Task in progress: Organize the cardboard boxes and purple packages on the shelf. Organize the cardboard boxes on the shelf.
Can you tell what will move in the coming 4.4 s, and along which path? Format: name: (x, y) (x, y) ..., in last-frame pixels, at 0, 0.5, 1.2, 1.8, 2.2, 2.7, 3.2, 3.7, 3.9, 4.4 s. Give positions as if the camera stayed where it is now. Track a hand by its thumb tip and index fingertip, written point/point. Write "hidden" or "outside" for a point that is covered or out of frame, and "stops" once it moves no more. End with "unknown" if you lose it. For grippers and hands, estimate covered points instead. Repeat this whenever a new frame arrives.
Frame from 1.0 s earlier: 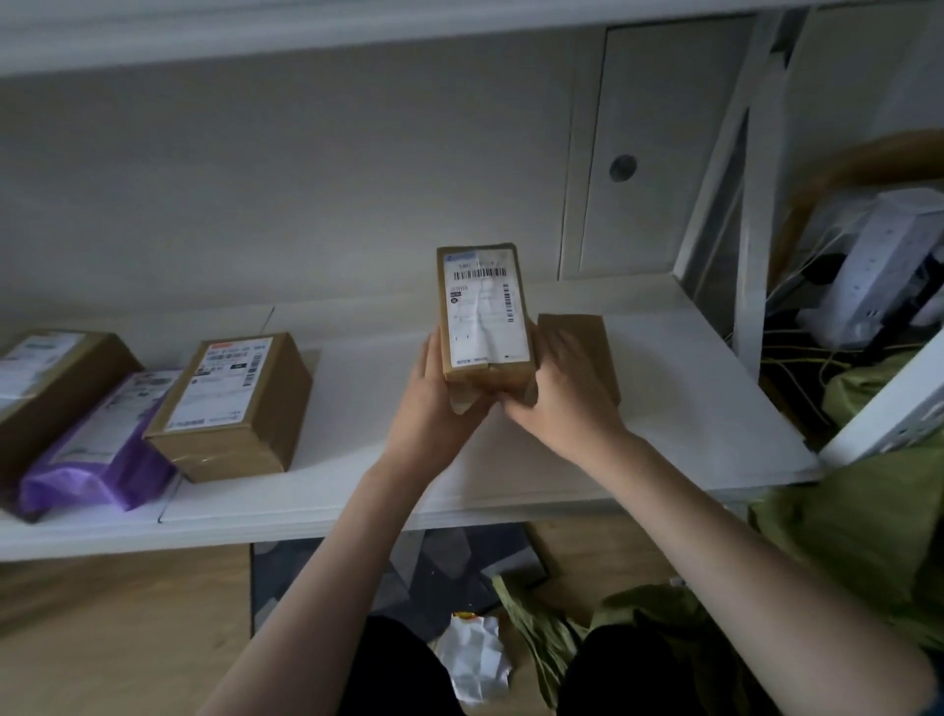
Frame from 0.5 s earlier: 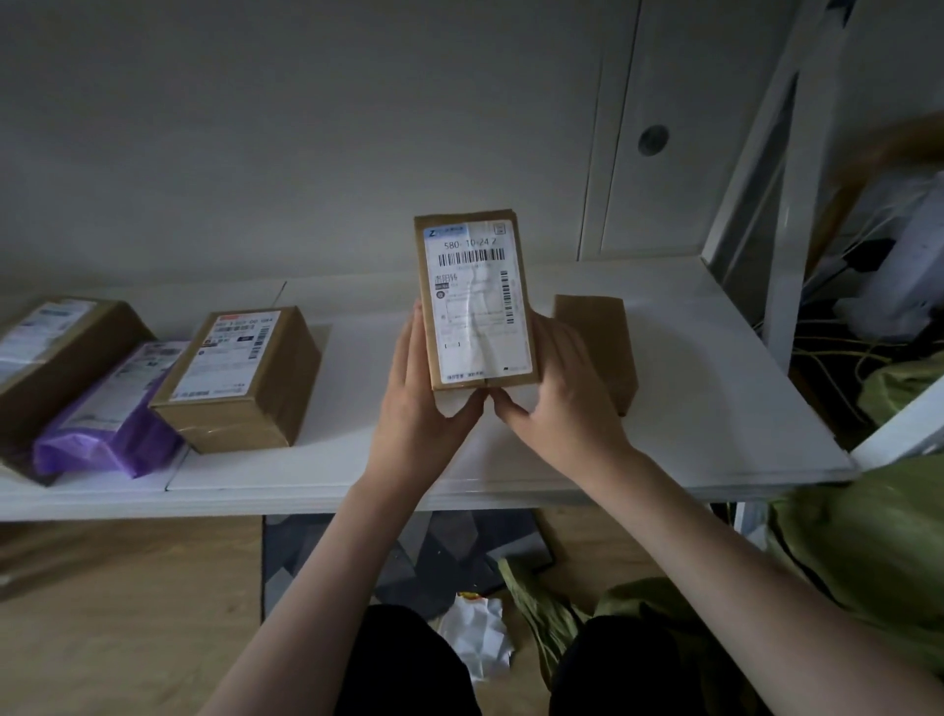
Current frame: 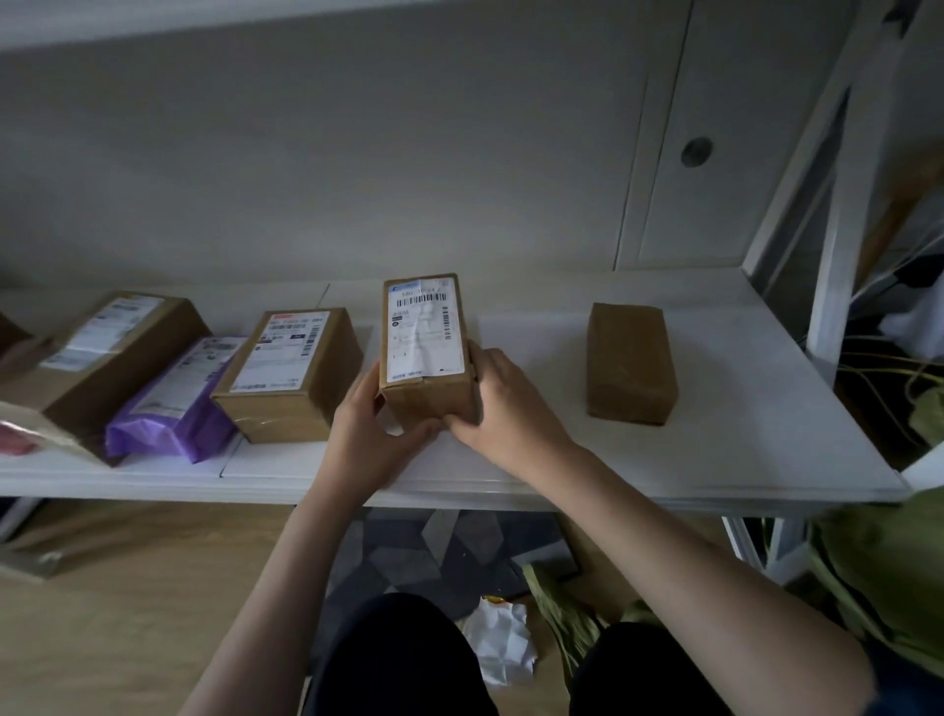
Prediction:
tall cardboard box with white shipping label: (426, 345) (377, 348) stops
small cardboard box with blue-bordered sticker: (630, 363) (630, 363) (630, 363) (630, 359) (572, 357) (577, 367) (580, 369) (540, 384) (540, 383) (540, 349)
left hand: (438, 422)/(406, 357) (358, 406)/(309, 341) (582, 408)/(560, 354) (609, 428)/(593, 384) (564, 438)/(550, 424) (552, 416)/(531, 338) (576, 429)/(559, 340) (528, 453)/(519, 397) (528, 450)/(519, 394) (532, 416)/(514, 352)
right hand: (444, 420)/(458, 353) (433, 407)/(429, 354) (669, 416)/(700, 369) (641, 418)/(666, 387) (562, 410)/(570, 365) (604, 425)/(627, 359) (621, 444)/(639, 393) (566, 457)/(584, 442) (567, 447)/(585, 425) (545, 420)/(574, 376)

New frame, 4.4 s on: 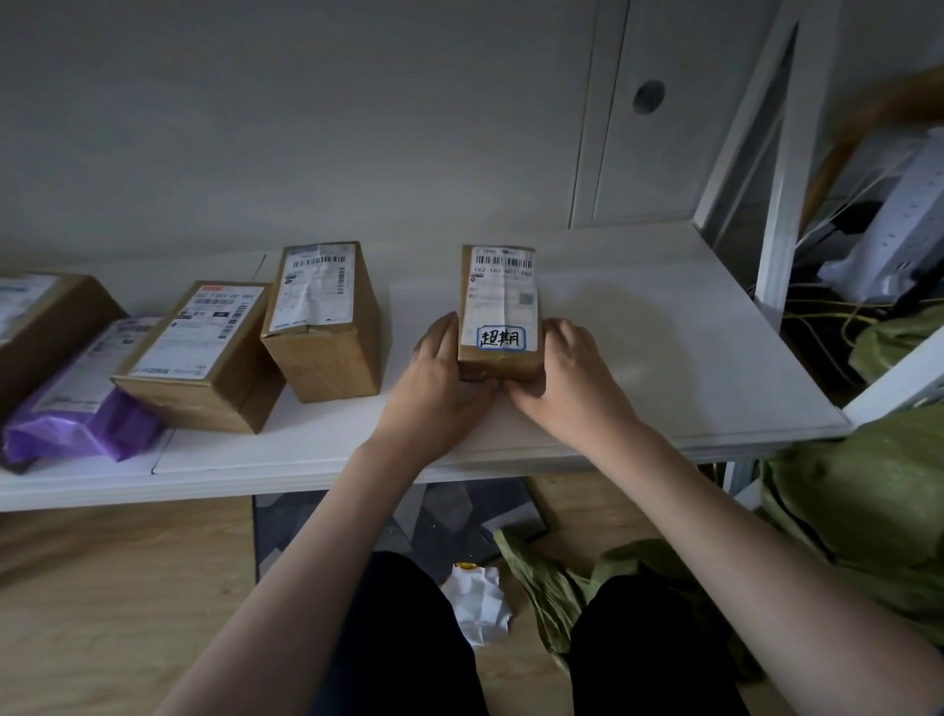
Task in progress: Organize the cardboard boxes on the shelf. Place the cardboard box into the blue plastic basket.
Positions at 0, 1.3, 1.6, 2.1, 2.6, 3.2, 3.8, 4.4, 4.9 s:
small cardboard box with blue-bordered sticker: (499, 312) outside hidden hidden hidden hidden hidden hidden outside
left hand: (494, 382)/(472, 316) outside unknown
right hand: (508, 386)/(535, 338) outside unknown

